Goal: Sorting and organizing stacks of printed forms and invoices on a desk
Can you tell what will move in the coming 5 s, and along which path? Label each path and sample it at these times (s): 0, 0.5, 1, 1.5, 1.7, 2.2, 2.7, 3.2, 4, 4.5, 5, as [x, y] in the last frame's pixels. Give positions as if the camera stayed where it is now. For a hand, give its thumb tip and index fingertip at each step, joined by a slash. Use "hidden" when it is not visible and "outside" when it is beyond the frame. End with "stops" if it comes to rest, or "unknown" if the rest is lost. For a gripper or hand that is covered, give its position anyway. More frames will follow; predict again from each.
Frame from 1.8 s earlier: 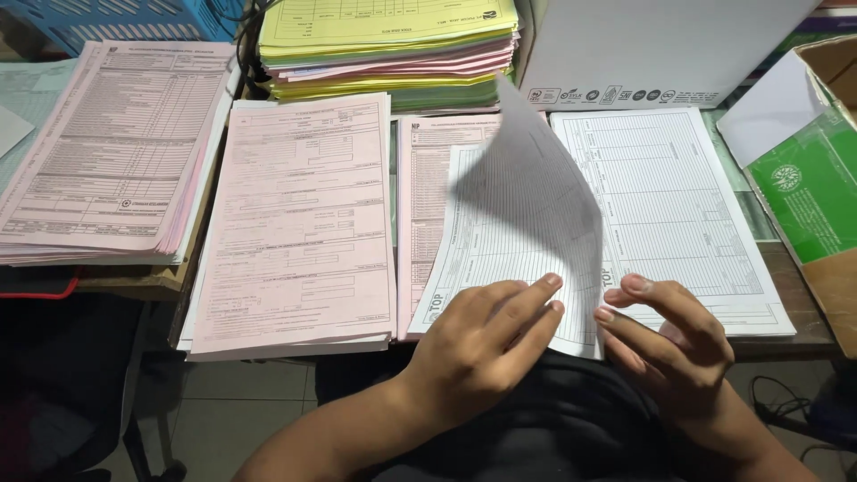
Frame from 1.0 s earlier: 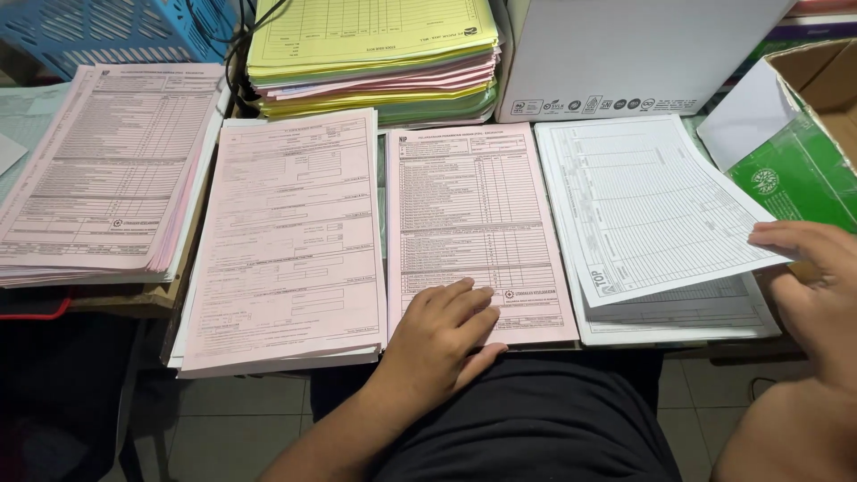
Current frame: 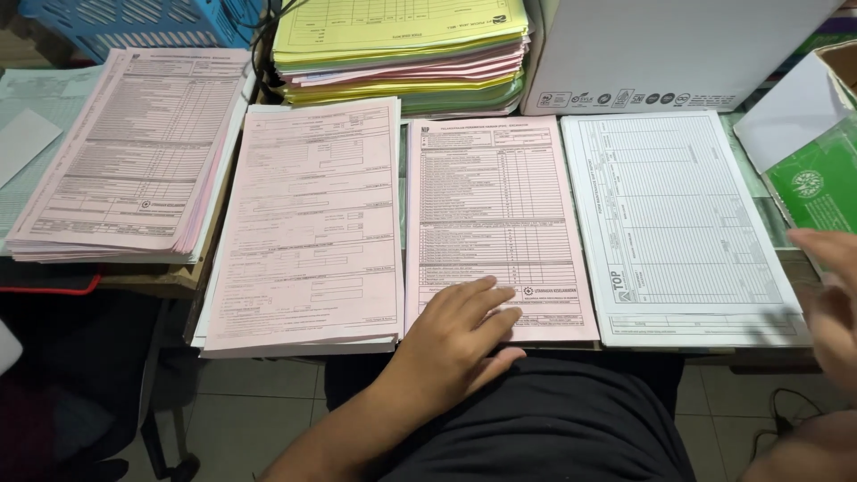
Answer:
pink form with faint text sections: [312, 218] [312, 218] [311, 210] [502, 228] [503, 226] [493, 222] stops
white four-panel form: hidden hidden [312, 214] [312, 214] [312, 214] [312, 214] [312, 214] [312, 214] [311, 213] [312, 213] [467, 197]
left hand: [521, 350]/[514, 317] [355, 349]/[358, 305] [324, 295]/[313, 279] [548, 339]/[556, 332] [530, 325]/[539, 318] [517, 347]/[518, 315] [497, 347]/[506, 325] [358, 333]/[346, 277] [351, 311]/[347, 284] [332, 287]/[320, 271] [544, 335]/[555, 334]
right hand: [810, 295]/[765, 240] [580, 327]/[553, 314] [578, 326]/[557, 312] [585, 329]/[587, 324] [590, 316]/[582, 309] [563, 316]/[564, 310] [554, 353]/[555, 307] [568, 340]/[568, 303] [575, 335]/[572, 307] [571, 328]/[562, 313] [595, 317]/[611, 261]

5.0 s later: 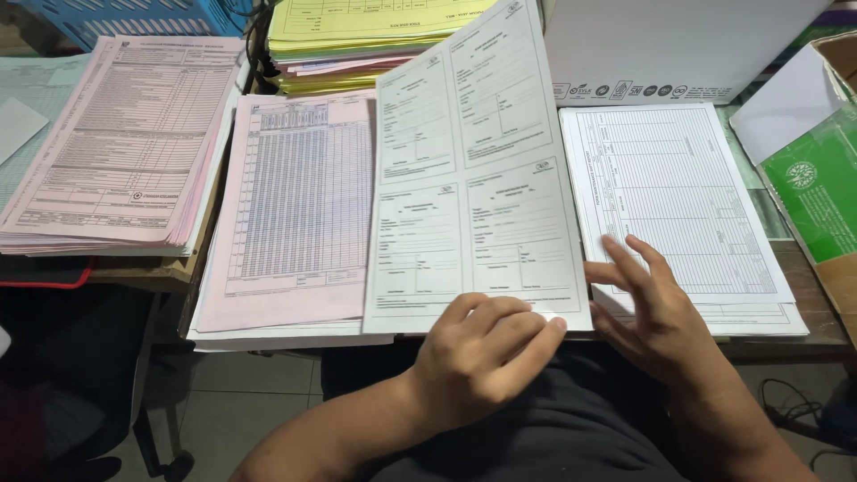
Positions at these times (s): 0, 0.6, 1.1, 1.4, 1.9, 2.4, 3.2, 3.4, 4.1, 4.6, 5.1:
white four-panel form: [469, 187] [654, 211] [682, 217] [676, 218] [672, 217] stops
left hand: [544, 327]/[556, 325] [554, 341]/[539, 334] [533, 326]/[523, 325] [535, 329]/[521, 325] [636, 339]/[605, 239] [659, 306]/[610, 210] [659, 292]/[595, 212] [655, 292]/[594, 212] [414, 338]/[422, 297] [327, 345]/[340, 312] [333, 341]/[320, 312]
right hand: [593, 310]/[609, 253] [818, 254]/[777, 242] [791, 256]/[797, 241] [783, 273]/[814, 233] [724, 201]/[757, 161] [705, 173]/[731, 144] [699, 184]/[732, 149] [697, 185]/[727, 153] [621, 283]/[613, 246] [621, 275]/[612, 246] [621, 276]/[612, 246]

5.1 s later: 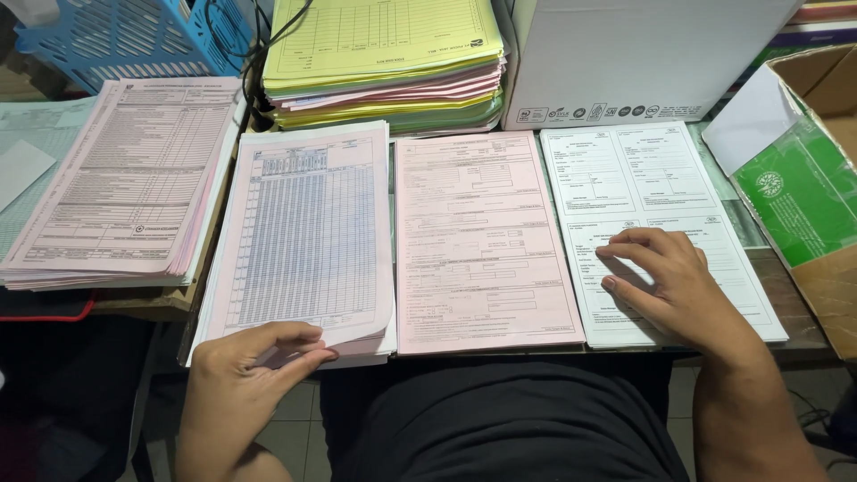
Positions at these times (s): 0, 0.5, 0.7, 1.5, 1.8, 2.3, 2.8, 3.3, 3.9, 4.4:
pink form with dense blue grid: [303, 237] [414, 256] [479, 254] [483, 233] stops
left hand: [330, 358]/[317, 330] [494, 374]/[509, 353] [520, 323]/[537, 319] [526, 329]/[538, 325] [554, 351]/[534, 332] [535, 353]/[532, 306] [541, 383]/[537, 312] [347, 374]/[346, 323] [333, 353]/[334, 334] [325, 308]/[319, 294]
right hand: [609, 284]/[598, 256] [608, 285]/[597, 257] [610, 285]/[598, 256] [609, 284]/[598, 255] [609, 284]/[599, 256] [608, 284]/[599, 256] [611, 283]/[603, 254] [615, 284]/[603, 256] [615, 286]/[603, 257] [624, 278]/[619, 252]

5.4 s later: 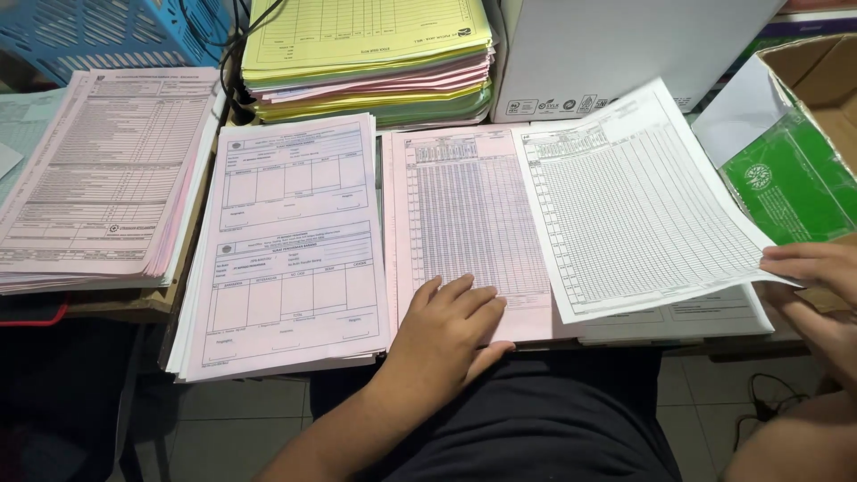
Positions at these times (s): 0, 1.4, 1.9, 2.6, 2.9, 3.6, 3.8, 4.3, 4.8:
pink two-section receipt form: [292, 241] [292, 241] [292, 241] [292, 241] [292, 241] [292, 241] [292, 240] [294, 237] [449, 218]
left hand: [510, 347]/[500, 307] [497, 344]/[485, 307] [497, 344]/[486, 308] [497, 343]/[487, 307] [496, 344]/[488, 308] [330, 370]/[337, 330] [315, 352]/[327, 309] [304, 345]/[305, 322] [508, 344]/[520, 336]
right hand: [766, 285]/[767, 265] [621, 313]/[611, 270] [573, 313]/[567, 280] [574, 315]/[566, 281] [573, 315]/[564, 280] [587, 310]/[575, 279] stops

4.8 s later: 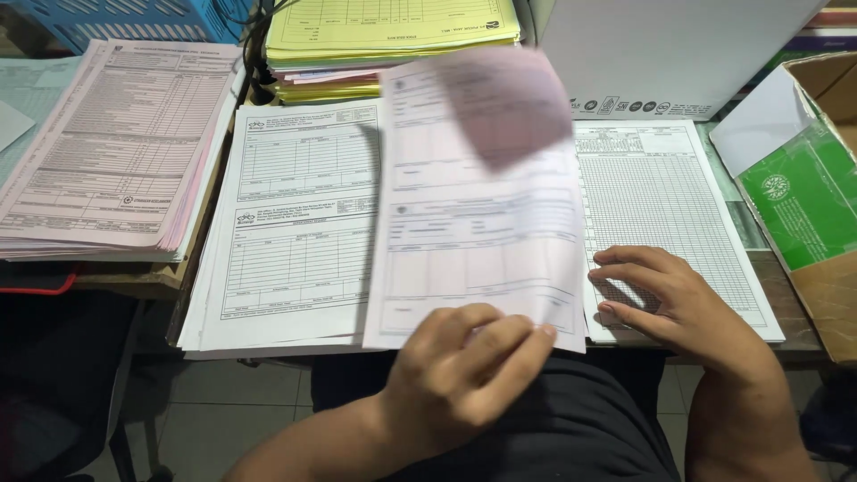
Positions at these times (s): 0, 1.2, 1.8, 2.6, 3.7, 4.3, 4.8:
pink two-section receipt form: [479, 208] [498, 223] [493, 219] [489, 225] stops
left hand: [532, 336]/[545, 328] [533, 301]/[481, 225] [522, 273]/[456, 204] [525, 275]/[465, 208] [528, 277]/[474, 211] [529, 279]/[474, 212] [423, 354]/[437, 313]
right hand: [605, 310]/[592, 279] [609, 288]/[600, 261] [551, 279]/[559, 242] [545, 289]/[548, 245] [547, 292]/[544, 252] [547, 293]/[544, 253] [533, 324]/[526, 303]

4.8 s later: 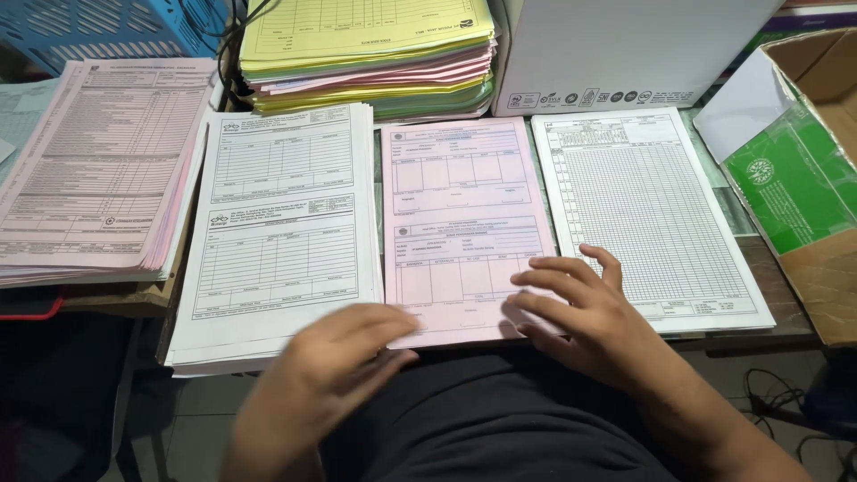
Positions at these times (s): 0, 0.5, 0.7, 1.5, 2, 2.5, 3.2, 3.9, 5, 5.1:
white form with two tables: [279, 221] [276, 228] [279, 228] [285, 229] [292, 234] [294, 227] [596, 202] [642, 218] stops
pink four-panel form: hidden hidden hidden hidden hidden [286, 233] [286, 233] [286, 233] [431, 216] [461, 214]
left hand: [407, 362]/[419, 321] [301, 358]/[317, 322] [301, 348]/[308, 327] [296, 334]/[278, 328] [297, 339]/[284, 311] [260, 307]/[266, 300] [432, 364]/[423, 340] [321, 365]/[328, 335] [487, 345]/[497, 329] [520, 340]/[529, 329]
right hand: [520, 325]/[512, 305] [502, 340]/[500, 333] [503, 341]/[499, 333] [506, 344]/[502, 332] [508, 348]/[502, 331] [514, 341]/[504, 321] [692, 234]/[702, 191] [739, 224]/[739, 203] [587, 308]/[592, 264] [582, 330]/[569, 297]

